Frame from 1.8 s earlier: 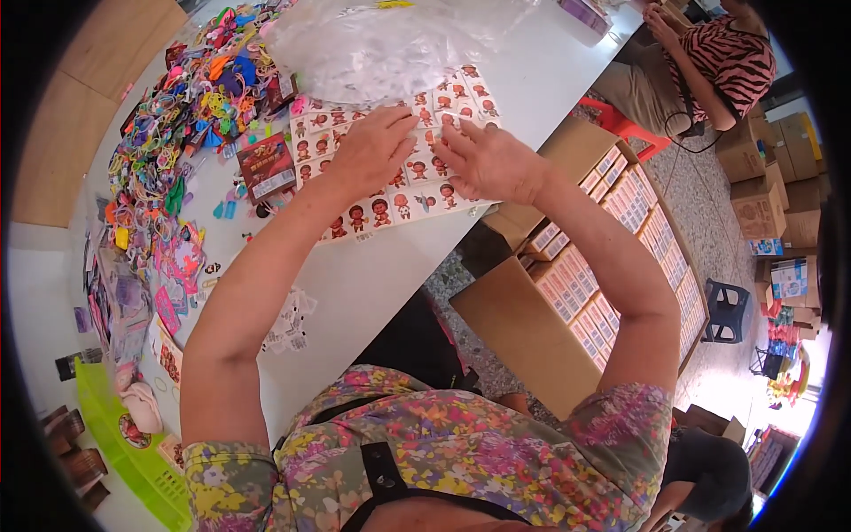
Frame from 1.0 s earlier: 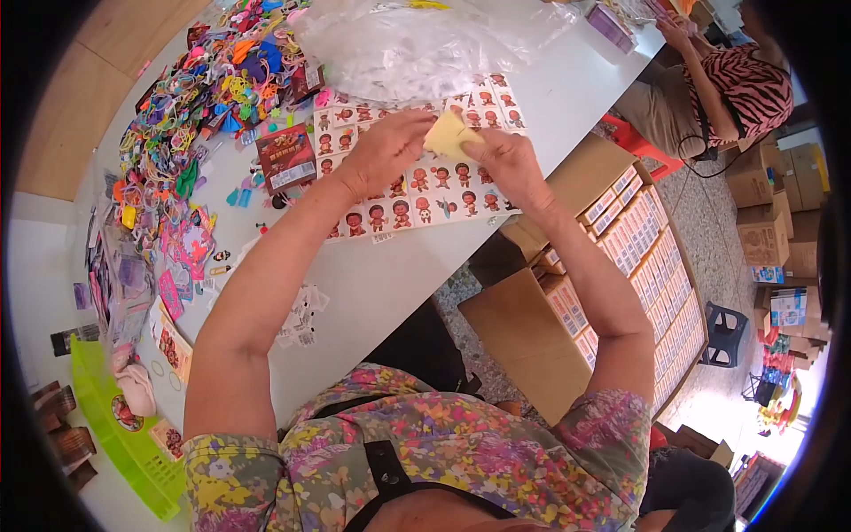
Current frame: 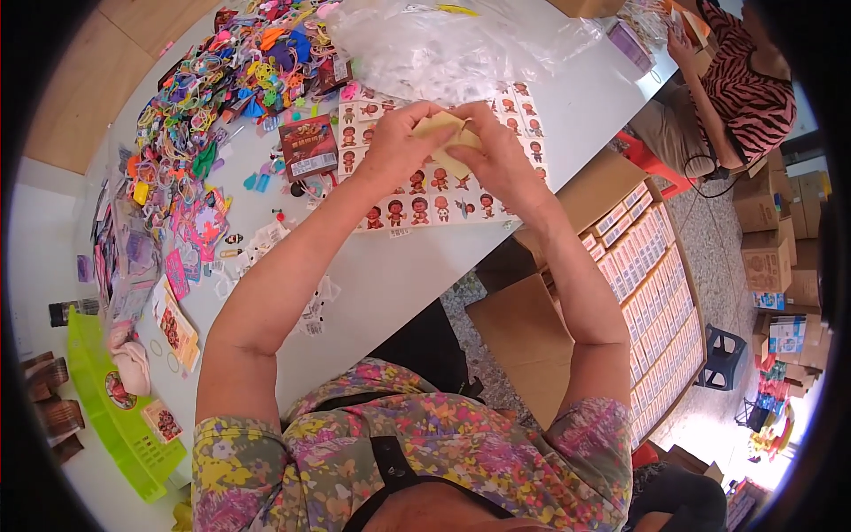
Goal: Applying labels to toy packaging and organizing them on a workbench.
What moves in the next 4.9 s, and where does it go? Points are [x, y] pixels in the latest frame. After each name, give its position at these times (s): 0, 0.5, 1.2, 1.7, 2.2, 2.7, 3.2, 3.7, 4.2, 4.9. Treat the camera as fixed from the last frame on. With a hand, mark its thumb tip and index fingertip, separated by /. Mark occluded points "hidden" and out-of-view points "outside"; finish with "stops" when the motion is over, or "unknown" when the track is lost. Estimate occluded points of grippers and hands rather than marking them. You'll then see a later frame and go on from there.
bunch of yellow-backed cartoon sticker strips: [445, 137] [425, 100] [435, 138] [428, 139] [429, 139] [445, 142] [421, 113] [457, 136] [458, 137] [476, 128]
left hand: [453, 131]/[452, 122] [406, 107]/[411, 88] [406, 147]/[417, 116] [409, 142]/[420, 122] [406, 144]/[424, 121] [424, 167]/[432, 125] [395, 109]/[396, 101] [416, 153]/[432, 140] [449, 172]/[458, 155] [454, 141]/[458, 131]
right hand: [457, 142]/[456, 122] [447, 105]/[443, 90] [467, 160]/[454, 139] [451, 148]/[440, 136] [445, 156]/[441, 148] [450, 158]/[456, 145] [447, 123]/[448, 116] [492, 167]/[485, 132] [481, 182]/[465, 147] [506, 165]/[499, 140]

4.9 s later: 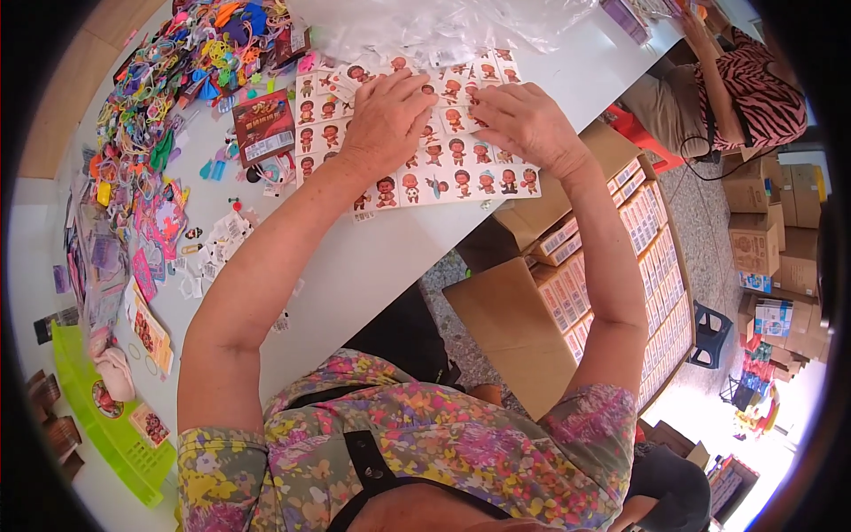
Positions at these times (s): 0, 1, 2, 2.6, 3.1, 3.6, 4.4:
bunch of yellow-backed cartoon sticker strips: [449, 96] [446, 97] [443, 97] [442, 123] [382, 102] [323, 97] [328, 113]
left hand: [424, 111]/[430, 99] [425, 108]/[429, 96] [429, 106]/[430, 97] [432, 127]/[434, 93] [378, 104]/[372, 93] [304, 109]/[301, 101] [311, 123]/[302, 116]
right hand: [484, 135]/[476, 108] [469, 118]/[469, 99] [445, 118]/[469, 109] [425, 100]/[452, 107] [398, 21]/[404, 42] [386, 41]/[391, 34] [381, 73]/[376, 86]

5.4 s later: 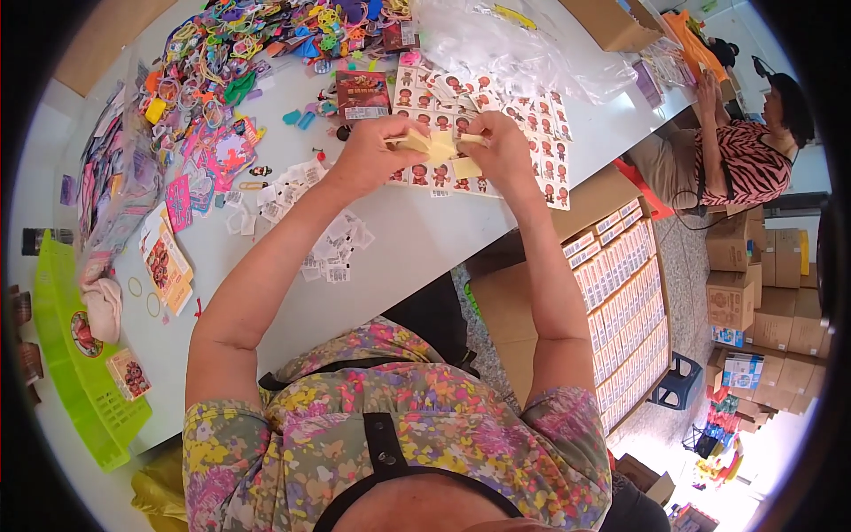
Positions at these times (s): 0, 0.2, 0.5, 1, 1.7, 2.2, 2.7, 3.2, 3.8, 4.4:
bunch of yellow-backed cartoon sticker strips: [433, 144] [441, 149] [402, 166] [378, 147] [405, 105] [454, 114] [466, 114] [456, 114] stops
small yellow printed toy box: [162, 263] [162, 263] [162, 263] [162, 263] [162, 263] [162, 263] [162, 263] [162, 263] [162, 263] [182, 259]
left hand: [422, 153]/[424, 140] [436, 154]/[442, 138] [399, 182]/[403, 167] [389, 161]/[386, 145] [406, 104]/[404, 104] [444, 111]/[448, 108] [418, 131]/[445, 124] [316, 240]/[334, 230] [240, 327]/[237, 317] [178, 258]/[155, 254]
right hand: [465, 143]/[472, 135] [466, 131]/[470, 124] [456, 147]/[457, 129] [468, 105]/[486, 94] [487, 117]/[488, 103] [476, 108]/[474, 99] [511, 140]/[505, 128] [477, 141]/[472, 131] [341, 228]/[328, 210] [325, 226]/[310, 208]

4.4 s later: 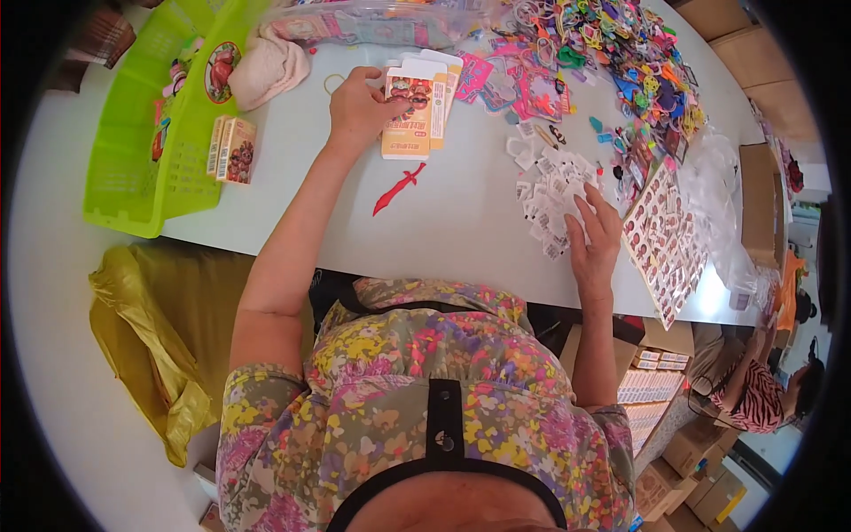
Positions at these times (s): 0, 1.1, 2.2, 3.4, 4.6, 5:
small yellow printed toy box: [407, 112] [512, 227] [509, 275] [483, 230] [493, 195] [497, 193]
left hand: [407, 108]/[378, 81] [531, 247]/[534, 214] [509, 239]/[509, 233] [515, 258]/[511, 177] [504, 240]/[493, 168] [505, 240]/[496, 169]
right hand: [570, 218]/[577, 200] [538, 224]/[533, 215] [540, 245]/[536, 235] [533, 216]/[526, 209] [542, 98]/[545, 71] [538, 106]/[531, 80]

